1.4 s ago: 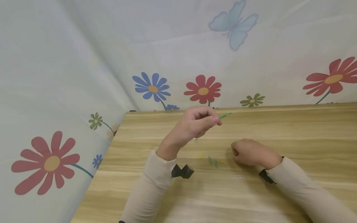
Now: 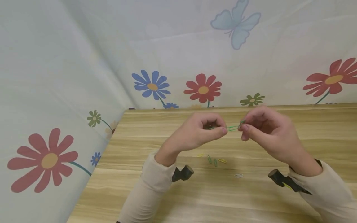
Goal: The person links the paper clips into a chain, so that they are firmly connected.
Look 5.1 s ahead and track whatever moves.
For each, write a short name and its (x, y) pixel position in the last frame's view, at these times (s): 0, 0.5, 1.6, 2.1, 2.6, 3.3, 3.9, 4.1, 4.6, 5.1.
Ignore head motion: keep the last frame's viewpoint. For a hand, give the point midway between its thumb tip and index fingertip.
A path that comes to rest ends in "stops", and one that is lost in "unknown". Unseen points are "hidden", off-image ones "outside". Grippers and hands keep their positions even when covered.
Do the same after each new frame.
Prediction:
paper clip chain: (229, 129) (228, 128) (219, 143) (201, 143) (198, 141) (206, 126) (206, 129) (206, 131) (210, 143) (208, 144)
green paper clip: (242, 124) (236, 127) (239, 132) (228, 122) (223, 111) (219, 101) (222, 104) (225, 110) (231, 126) (230, 125)
yellow paper clip: (222, 161) (222, 161) (222, 161) (222, 161) hidden hidden hidden (230, 129) (238, 125) (235, 127)
left hand: (221, 132) (220, 130) (226, 135) (215, 124) (210, 117) (210, 111) (211, 113) (213, 117) (217, 127) (217, 127)
right hand: (238, 127) (232, 131) (238, 130) (229, 126) (217, 157) (218, 159) (220, 142) (227, 131) (237, 125) (234, 129)

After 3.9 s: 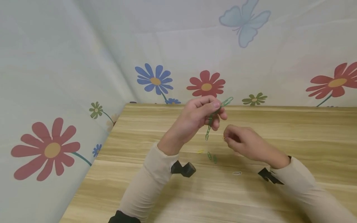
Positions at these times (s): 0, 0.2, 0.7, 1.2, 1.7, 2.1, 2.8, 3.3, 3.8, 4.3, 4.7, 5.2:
paper clip chain: (210, 126) (210, 128) (213, 140) (211, 141) (212, 137) (213, 146) (204, 132) (203, 134) (202, 136) (203, 139) (200, 140) (198, 137)
green paper clip: (227, 102) (229, 108) (234, 124) (234, 124) (233, 120) hidden hidden hidden hidden hidden hidden hidden
yellow paper clip: hidden (233, 127) (243, 124) (240, 126) (242, 121) (239, 127) (221, 98) (222, 101) (226, 105) (228, 110) (230, 112) (228, 109)
white paper clip: (237, 173) (237, 173) (237, 173) (237, 173) (237, 173) (237, 173) (237, 173) (236, 154) (234, 133) (233, 108) stops
left hand: (215, 110) (217, 114) (221, 124) (221, 124) (222, 123) (229, 131) (212, 108) (212, 110) (214, 112) stops
right hand: (222, 140) (229, 129) (240, 124) (238, 127) (239, 125) (238, 129) (232, 174) (231, 173) (225, 147) (232, 111) (230, 113) (232, 110)

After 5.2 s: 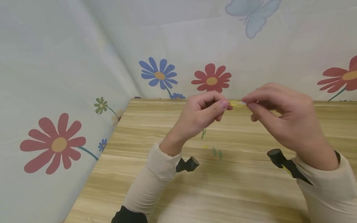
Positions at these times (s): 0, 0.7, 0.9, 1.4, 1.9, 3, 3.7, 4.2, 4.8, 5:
paper clip chain: (204, 133) (212, 136) (208, 131) (220, 137) (210, 133) (200, 122) (203, 125) (209, 129) (214, 139) (211, 139)
white paper clip: (242, 103) (242, 104) (242, 104) (241, 108) (233, 96) (215, 83) (221, 87) (227, 91) (243, 111) (242, 110)
green paper clip: (220, 154) (220, 154) (220, 154) (220, 154) (220, 154) hidden hidden (228, 121) (254, 108) (255, 107)
left hand: (222, 108) (223, 108) (221, 105) (230, 114) (222, 106) (208, 96) (213, 99) (217, 103) (228, 117) (228, 118)
right hand: (239, 105) (233, 106) (235, 110) (237, 109) (233, 107) (214, 151) (217, 153) (227, 121) (255, 111) (256, 111)

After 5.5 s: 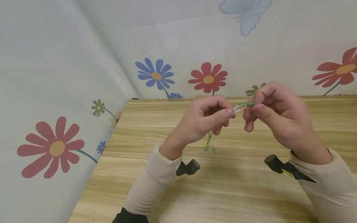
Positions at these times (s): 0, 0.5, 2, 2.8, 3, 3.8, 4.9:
paper clip chain: (209, 139) (213, 138) (209, 142) (208, 143) (214, 142) (213, 140) (215, 142)
white paper clip: (239, 108) (238, 109) (241, 100) (242, 106) (241, 105) (240, 107) (241, 111)
green paper clip: (249, 105) (242, 103) (239, 112) (251, 103) (250, 102) (250, 104) (251, 99)
left hand: (226, 116) (226, 115) (230, 109) (230, 113) (229, 113) (228, 115) (228, 119)
right hand: (250, 108) (244, 109) (235, 117) (243, 108) (243, 108) (240, 110) (244, 107)

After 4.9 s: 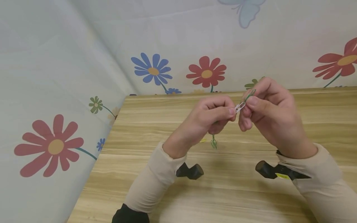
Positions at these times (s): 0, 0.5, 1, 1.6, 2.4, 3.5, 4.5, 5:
paper clip chain: (214, 140) (221, 137) (199, 132) (195, 133) (203, 135) (198, 139) (220, 141) (210, 135)
white paper clip: (240, 107) (235, 112) hidden hidden hidden hidden hidden hidden
green paper clip: (249, 96) (243, 100) (230, 93) (228, 91) (232, 93) (235, 100) hidden hidden
yellow paper clip: (204, 141) (204, 141) (204, 141) (204, 141) hidden (241, 100) (243, 101) (234, 92)
left hand: (227, 116) (230, 114) (218, 104) (218, 102) (221, 103) (222, 108) (232, 110) (223, 105)
right hand: (243, 104) (238, 106) (215, 113) (207, 140) (203, 141) (241, 99) (244, 101) (224, 104)

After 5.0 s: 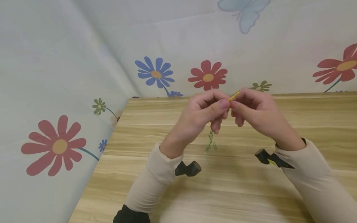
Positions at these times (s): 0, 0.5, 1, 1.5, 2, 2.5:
paper clip chain: (211, 136) (207, 127) (206, 126) (202, 128) (202, 137) (201, 137)
yellow paper clip: (234, 95) (220, 83) (218, 82) (221, 88) (231, 99) (228, 101)
green paper clip: (215, 146) (216, 135) (217, 126) (217, 118) (231, 104) (233, 101)
left hand: (223, 107) (213, 96) (210, 95) (211, 96) (219, 102) (219, 103)
right hand: (225, 107) (208, 142) (209, 145) (214, 116) (232, 100) (234, 101)

